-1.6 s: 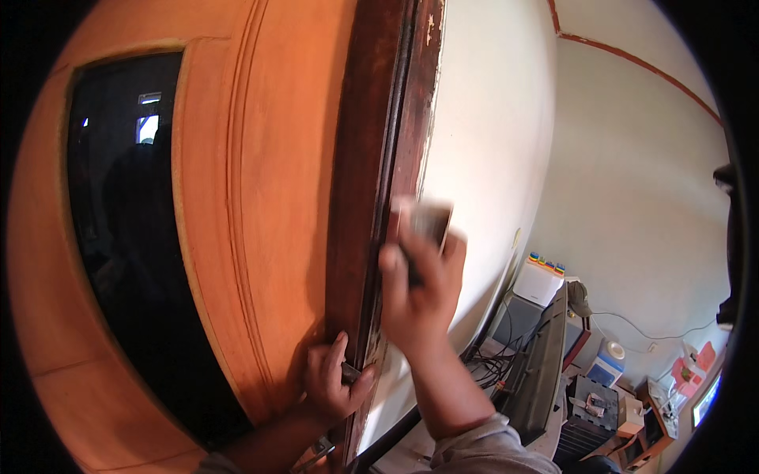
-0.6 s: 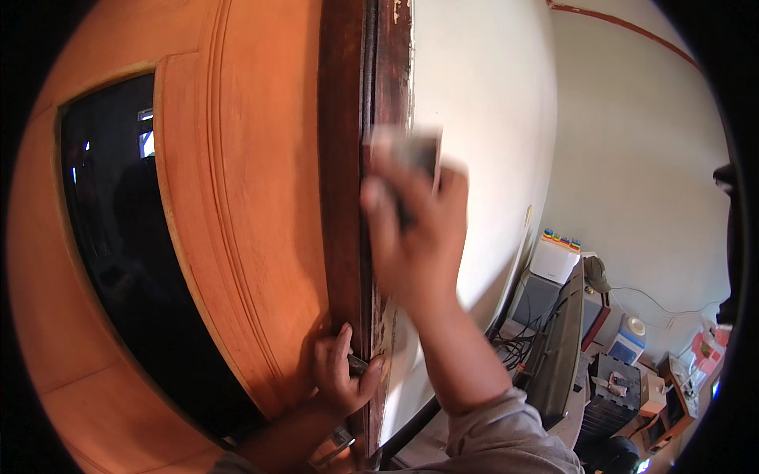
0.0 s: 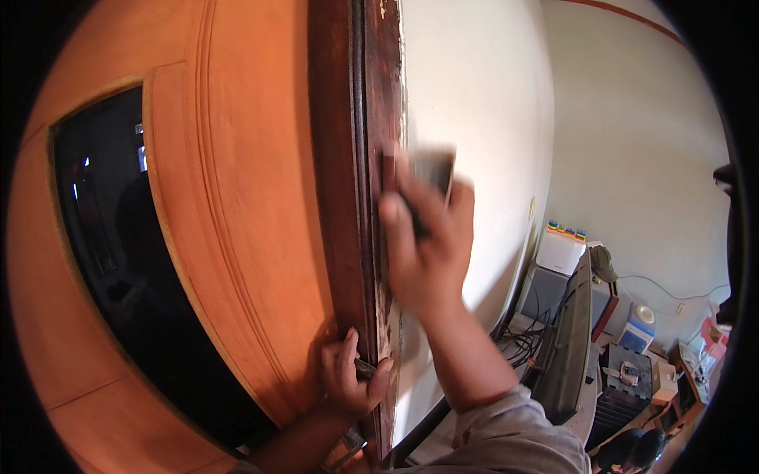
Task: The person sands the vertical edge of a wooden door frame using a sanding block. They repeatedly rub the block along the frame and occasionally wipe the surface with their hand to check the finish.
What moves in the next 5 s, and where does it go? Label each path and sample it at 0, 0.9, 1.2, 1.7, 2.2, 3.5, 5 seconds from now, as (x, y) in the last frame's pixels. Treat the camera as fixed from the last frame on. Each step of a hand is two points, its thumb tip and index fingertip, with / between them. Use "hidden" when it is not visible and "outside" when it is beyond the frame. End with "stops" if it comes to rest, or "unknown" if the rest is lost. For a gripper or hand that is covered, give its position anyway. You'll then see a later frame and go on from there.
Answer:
folded sandpaper sanding block: (423, 175) (409, 91) (418, 259) (409, 231) (400, 96) (406, 386) (412, 400)
metal putty knife: (364, 369) (357, 370) (356, 369) (355, 371) (351, 371) (320, 339) (304, 232)
left hand: (385, 364)/(349, 330) (378, 364)/(343, 329) (380, 366)/(344, 330) (378, 364)/(342, 331) (374, 364)/(335, 330) (355, 331)/(302, 280) (344, 219)/(287, 157)
right hand: (384, 208)/(398, 170) (377, 129)/(385, 102) (379, 280)/(390, 247) (372, 263)/(380, 233) (367, 133)/(374, 105) (389, 407)/(392, 388) (394, 416)/(399, 397)

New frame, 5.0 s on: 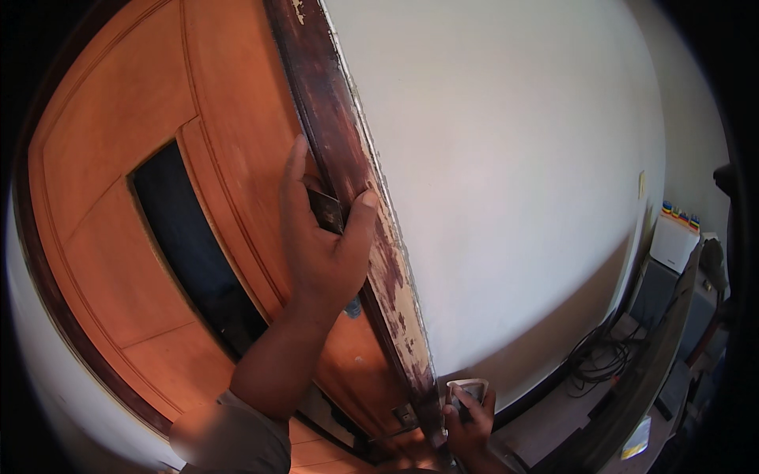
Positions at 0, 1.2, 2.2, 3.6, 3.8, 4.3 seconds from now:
folded sandpaper sanding block: (467, 396) (459, 343) (388, 262) (405, 271) (407, 269) (396, 261)
metal putty knife: (325, 211) (319, 194) (349, 265) (364, 281) stops
left hand: (364, 197)/(305, 147) (369, 182)/(305, 128) (415, 271)/(336, 190) (417, 279)/(351, 209) (415, 274)/(347, 206) (411, 280)/(347, 210)
right hand: (445, 408)/(454, 390) (427, 357)/(439, 340) (395, 298)/(413, 224) (358, 136)/(367, 50) (362, 126)/(360, 59) (370, 262)/(379, 169)

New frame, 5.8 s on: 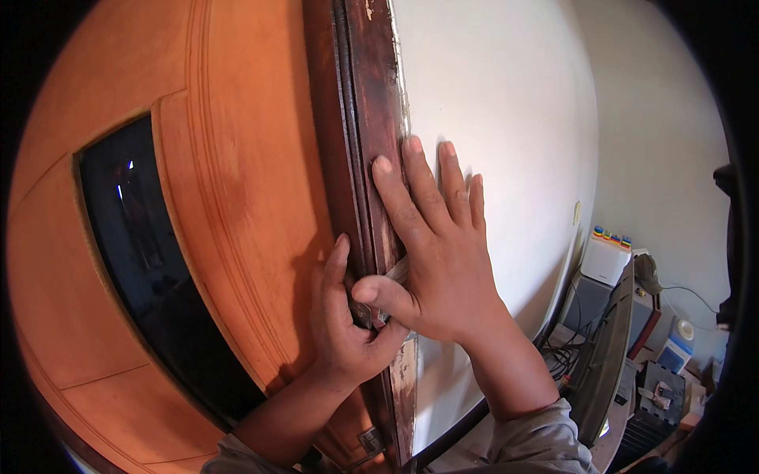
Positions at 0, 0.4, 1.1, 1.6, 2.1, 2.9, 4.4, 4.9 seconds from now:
folded sandpaper sanding block: (393, 275) (386, 302) (395, 273) (381, 291) (383, 321) (402, 297) (408, 295) (411, 294)
metal putty knife: (361, 312) (359, 309) (362, 309) (355, 297) (360, 307) (362, 307) (370, 303) (370, 304)

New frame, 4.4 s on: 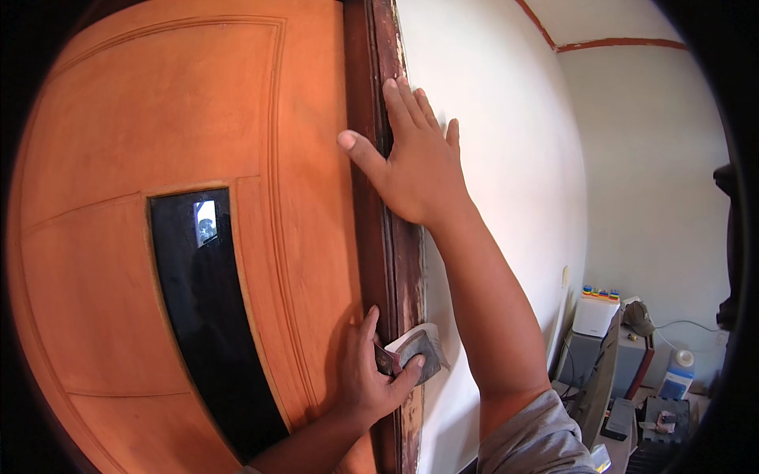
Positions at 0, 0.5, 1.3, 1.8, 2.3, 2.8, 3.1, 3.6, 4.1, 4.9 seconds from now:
folded sandpaper sanding block: (414, 352) (417, 351) (397, 349) (401, 360) (393, 360) (410, 338) (407, 345) (404, 345) (398, 359) (415, 354)

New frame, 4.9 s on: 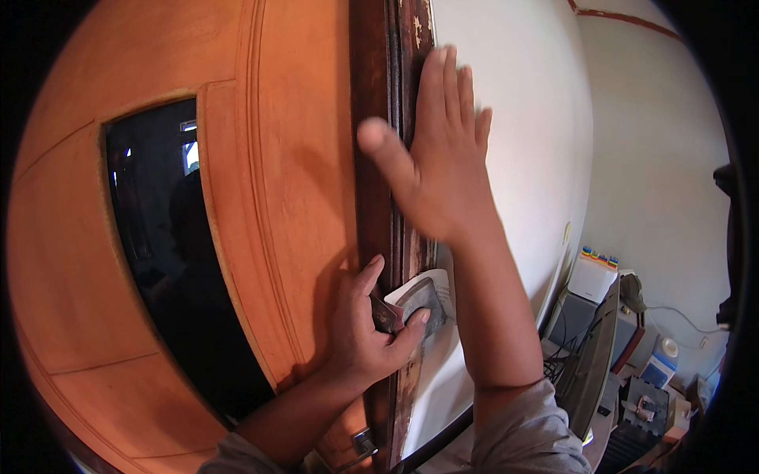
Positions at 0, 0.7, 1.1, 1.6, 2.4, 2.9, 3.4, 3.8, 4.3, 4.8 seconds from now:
folded sandpaper sanding block: (419, 303) (417, 306) (413, 303) (412, 303) (392, 298) (394, 324) (392, 326) (398, 307) (408, 308) (405, 308)
left hand: (419, 315)/(376, 259) (419, 312)/(377, 259) (413, 311)/(369, 258) (412, 311)/(367, 259) (413, 312)/(376, 270) (417, 316)/(379, 274) (412, 315)/(373, 267) stops
right hand: (345, 137)/(438, 55) (624, 139)/(494, 58) (642, 190)/(528, 85) (634, 222)/(511, 104) (351, 316)/(402, 190) (335, 289)/(401, 150) (341, 282)/(397, 149) (371, 265)/(432, 151) (369, 242)/(409, 145) (362, 256)/(413, 146)

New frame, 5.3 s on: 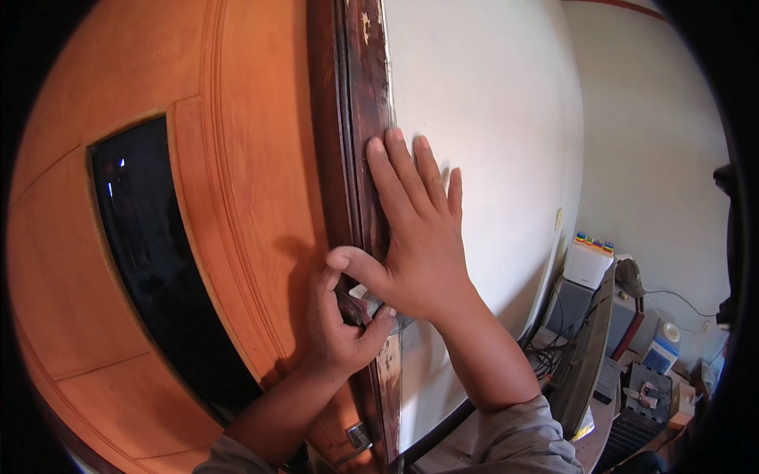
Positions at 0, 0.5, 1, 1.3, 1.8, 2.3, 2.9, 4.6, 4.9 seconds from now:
folded sandpaper sanding block: (372, 302) (366, 302) (363, 316) (377, 284) (357, 293) (386, 288) (392, 274) (290, 357) (306, 340)
metal putty knife: (349, 306) (347, 308) (347, 313) (347, 307) (346, 304) (349, 302) (357, 315) (384, 389) (402, 317)
left hand: (386, 309)/(343, 258) (386, 308)/(342, 258) (389, 306)/(342, 261) (384, 305)/(335, 258) (388, 303)/(338, 255) (388, 301)/(342, 258) (386, 309)/(359, 282) (268, 344)/(264, 311) (283, 315)/(305, 296)
right hand: (324, 263)/(373, 147) (320, 265)/(372, 151) (321, 282)/(364, 171) (348, 294)/(371, 213) (367, 226)/(372, 220) (397, 249)/(406, 240) (377, 253)/(386, 253) (377, 430)/(390, 391) (399, 364)/(414, 313)

